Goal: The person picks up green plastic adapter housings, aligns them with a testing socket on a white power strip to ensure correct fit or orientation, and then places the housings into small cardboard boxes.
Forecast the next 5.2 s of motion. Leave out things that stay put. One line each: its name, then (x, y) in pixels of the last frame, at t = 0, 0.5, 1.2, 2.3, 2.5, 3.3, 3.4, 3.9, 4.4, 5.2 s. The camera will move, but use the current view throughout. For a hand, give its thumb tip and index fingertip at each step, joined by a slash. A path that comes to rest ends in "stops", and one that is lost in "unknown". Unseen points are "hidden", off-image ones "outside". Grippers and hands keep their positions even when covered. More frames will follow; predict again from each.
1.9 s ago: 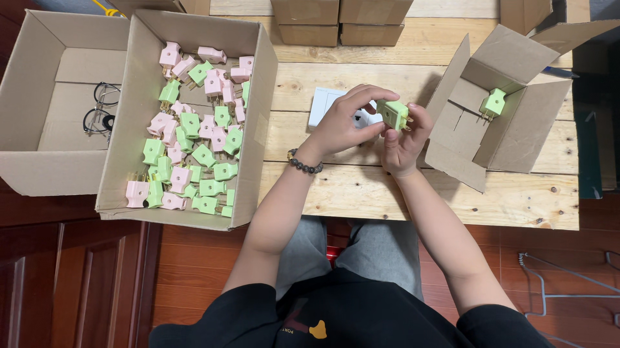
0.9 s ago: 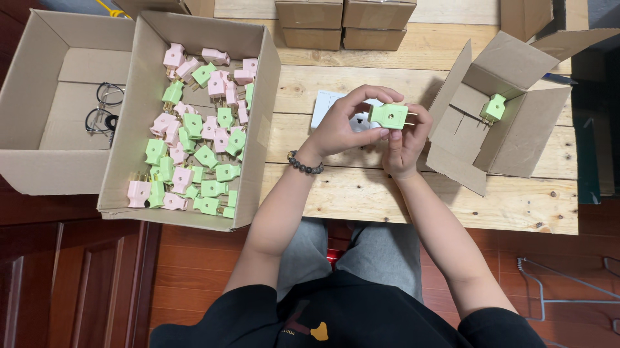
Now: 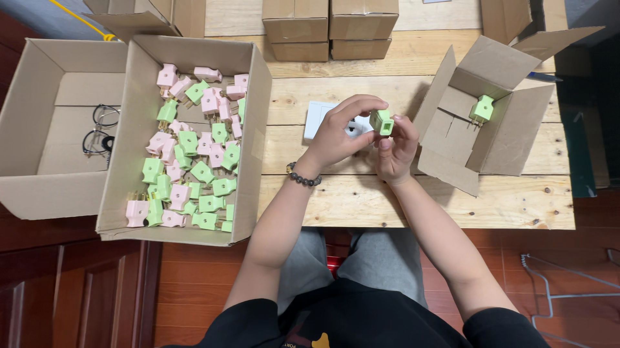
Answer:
green plastic plug adapter: (382, 122) (381, 130) (383, 126) (383, 130) (382, 129) (388, 127) (387, 121) (376, 110) (379, 121) (380, 116)
left hand: (382, 132)/(387, 105) (382, 147)/(381, 118) (382, 142)/(380, 109) (383, 140)/(389, 114) (384, 139)/(388, 111) (386, 131)/(390, 115) (385, 131)/(385, 112) (373, 114)/(381, 90) (369, 112)/(385, 104) (372, 113)/(376, 98)
right hand: (386, 139)/(397, 115) (394, 143)/(394, 125) (399, 140)/(404, 118) (376, 135)/(377, 119) (371, 133)/(378, 119) (388, 136)/(380, 123) (392, 133)/(382, 124) (392, 129)/(391, 112) (380, 133)/(387, 122) (387, 129)/(401, 103)

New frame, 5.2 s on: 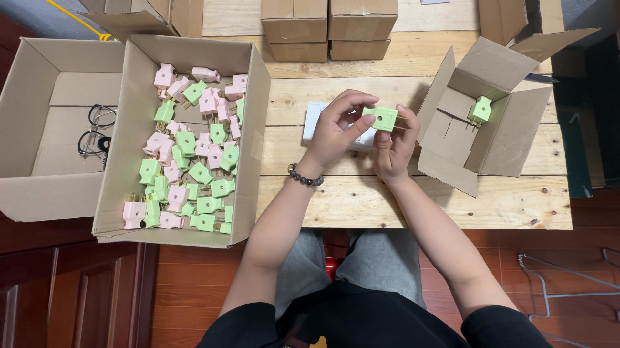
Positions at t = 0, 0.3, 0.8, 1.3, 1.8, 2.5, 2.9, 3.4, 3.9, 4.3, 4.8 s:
green plastic plug adapter: (381, 118) (383, 124) (387, 117) (348, 108) (345, 126) hidden hidden hidden (356, 92) (315, 106) (324, 108)
left hand: (373, 115)/(376, 100) (373, 113)/(377, 104) (374, 120)/(376, 96) (340, 90)/(340, 83) (344, 114)/(342, 101) (346, 110)/(352, 117) (361, 114)/(360, 119) (348, 138)/(353, 110) (364, 109)/(349, 91) (322, 111)/(327, 113) (319, 112)/(328, 116)
right hand: (388, 131)/(401, 105) (383, 135)/(399, 113) (389, 130)/(403, 107) (341, 140)/(360, 107) (335, 151)/(354, 110) (335, 147)/(356, 106) (334, 150)/(358, 105) (337, 147)/(355, 110) (337, 143)/(352, 111) stops

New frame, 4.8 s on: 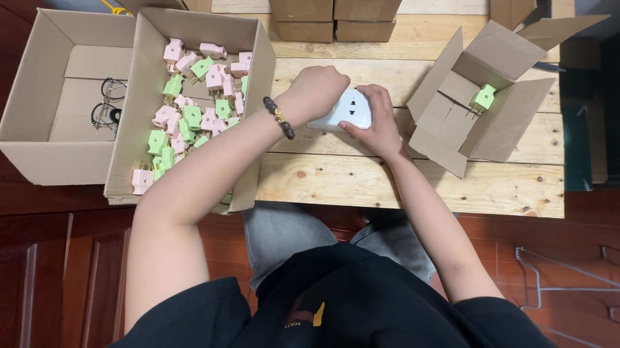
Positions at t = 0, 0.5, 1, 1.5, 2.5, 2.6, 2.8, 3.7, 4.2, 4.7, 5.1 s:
green plastic plug adapter: (323, 84) (328, 86) (334, 87) (518, 43) (477, 86) (476, 85) (479, 90) (468, 88) stops
green plastic plug adapter: (201, 68) (201, 68) (201, 68) (201, 68) (201, 68) (201, 68) (201, 68) (201, 68) (201, 68) (214, 58) (186, 43)
left hand: (323, 92)/(332, 97) (331, 102)/(340, 90) (343, 107)/(337, 85) (532, 67)/(530, 42) (454, 88)/(462, 88) (448, 89)/(459, 89) (453, 90)/(463, 93) (450, 195)/(478, 165) (203, 79)/(206, 66) (195, 76)/(205, 61) (197, 63)/(184, 35)
right hand: (341, 122)/(356, 89) (341, 122)/(356, 89) (343, 122)/(360, 89) (350, 123)/(368, 107) (339, 125)/(357, 89) stops

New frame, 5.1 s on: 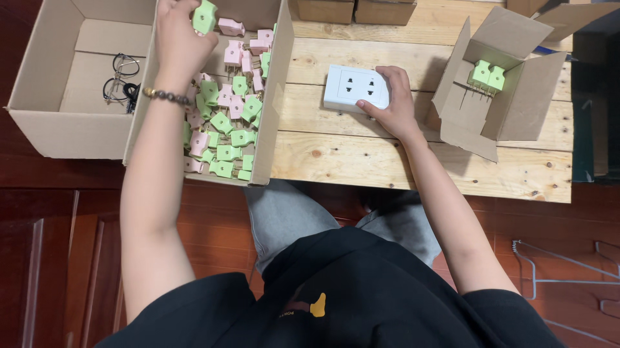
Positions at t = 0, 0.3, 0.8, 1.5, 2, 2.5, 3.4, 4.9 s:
green plastic plug adapter: (204, 17) (252, 109) (318, 175) (359, 210) (380, 211) (428, 169) (461, 62) (467, 53)
left hand: (214, 38)/(202, 8) (257, 126)/(249, 77) (314, 192)/(316, 161) (352, 224)/(352, 193) (372, 225)/(373, 197) (420, 185)/(424, 150) (446, 80)/(446, 31) (456, 71)/(453, 15)
right hand: (359, 102)/(375, 71) (358, 104)/(374, 75) (357, 107)/(377, 76) (358, 107)/(378, 74) (359, 110)/(380, 77) (361, 112)/(382, 74) (410, 127)/(436, 92) (486, 74)/(496, 40)

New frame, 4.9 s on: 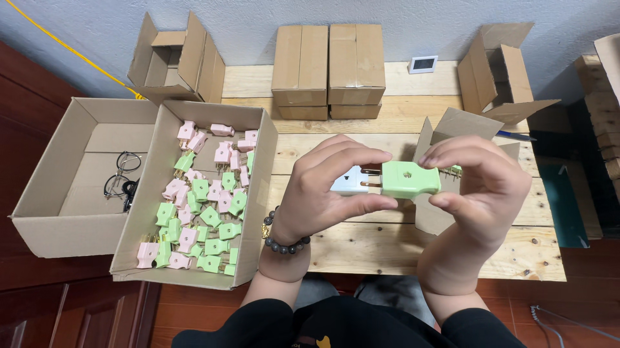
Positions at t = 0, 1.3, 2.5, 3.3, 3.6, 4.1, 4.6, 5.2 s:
green plastic plug adapter: (410, 179) (398, 175) (409, 154) (406, 161) (415, 170) (399, 191) (397, 115) (362, 152)
left hand: (396, 206)/(386, 159) (402, 189)/(397, 156) (391, 164)/(402, 150) (404, 178)/(413, 150) (404, 192)/(417, 149) (394, 210)/(400, 168) (384, 133)/(382, 112) (347, 151)/(350, 154)
right hand: (430, 197)/(435, 163) (405, 168)/(409, 145) (419, 181)/(433, 165) (414, 174)/(425, 146) (411, 183)/(435, 156) (422, 206)/(444, 213) (336, 187)/(363, 154) (334, 185)/(348, 153)

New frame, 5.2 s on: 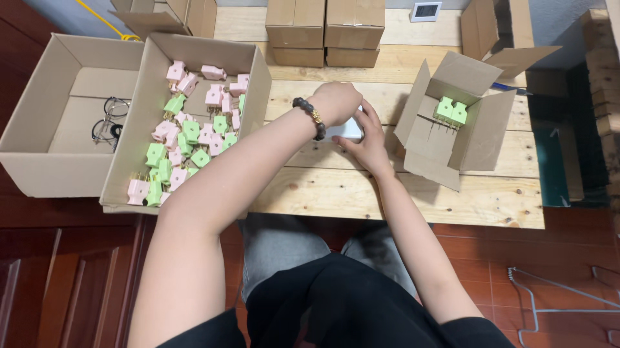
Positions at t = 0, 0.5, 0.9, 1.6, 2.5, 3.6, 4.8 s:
green plastic plug adapter: (359, 99) (344, 120) (335, 115) (318, 104) hidden (357, 76) (437, 99)
left hand: (344, 105)/(347, 108) (340, 125)/(344, 114) (338, 119)/(346, 102) (304, 102)/(321, 111) (324, 109)/(329, 104) (365, 96)/(368, 71) (429, 111)/(430, 113)

